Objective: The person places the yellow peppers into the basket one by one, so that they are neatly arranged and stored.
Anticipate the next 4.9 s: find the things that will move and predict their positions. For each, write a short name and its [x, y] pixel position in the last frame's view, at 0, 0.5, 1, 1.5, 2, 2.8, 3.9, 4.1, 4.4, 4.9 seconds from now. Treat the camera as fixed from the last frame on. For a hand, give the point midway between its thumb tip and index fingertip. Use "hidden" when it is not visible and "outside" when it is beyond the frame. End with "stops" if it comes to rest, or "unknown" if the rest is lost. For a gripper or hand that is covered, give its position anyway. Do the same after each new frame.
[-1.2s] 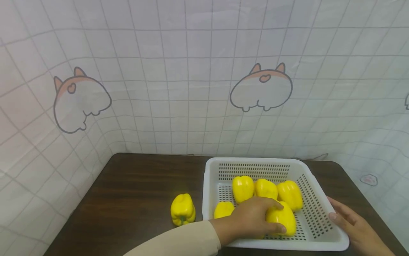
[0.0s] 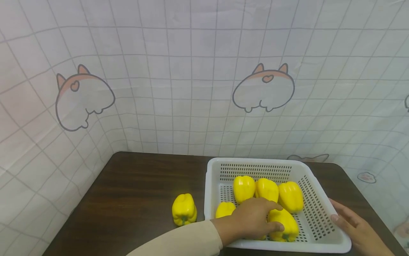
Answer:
left hand: [281, 215] [281, 209] [265, 200] [243, 189] [223, 184] [195, 188] [186, 198] [187, 199] [187, 202] [190, 206]

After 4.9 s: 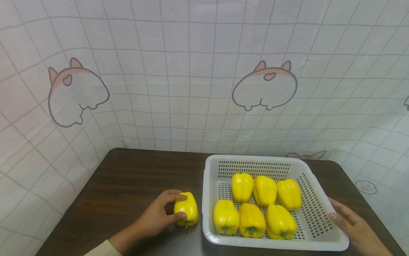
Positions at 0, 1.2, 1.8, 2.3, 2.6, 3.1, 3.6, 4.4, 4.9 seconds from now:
yellow bell pepper: [186, 209] [188, 199] [197, 195] [210, 196] [217, 197] [234, 199] [246, 202] [263, 205] [272, 210]
left hand: [187, 204] [187, 194] [196, 191] [208, 192] [216, 192] [232, 194] [244, 195] [262, 199] [270, 201]

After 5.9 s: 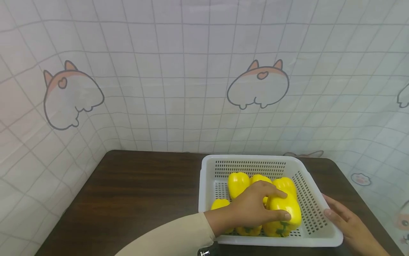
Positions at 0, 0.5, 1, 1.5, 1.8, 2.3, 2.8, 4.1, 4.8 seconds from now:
yellow bell pepper: [284, 211] [293, 211] [299, 210] [307, 215] [308, 216] [307, 219] [307, 218] [302, 219] [299, 218]
left hand: [285, 202] [292, 202] [298, 203] [305, 206] [307, 207] [308, 210] [306, 210] [299, 212] [296, 209]

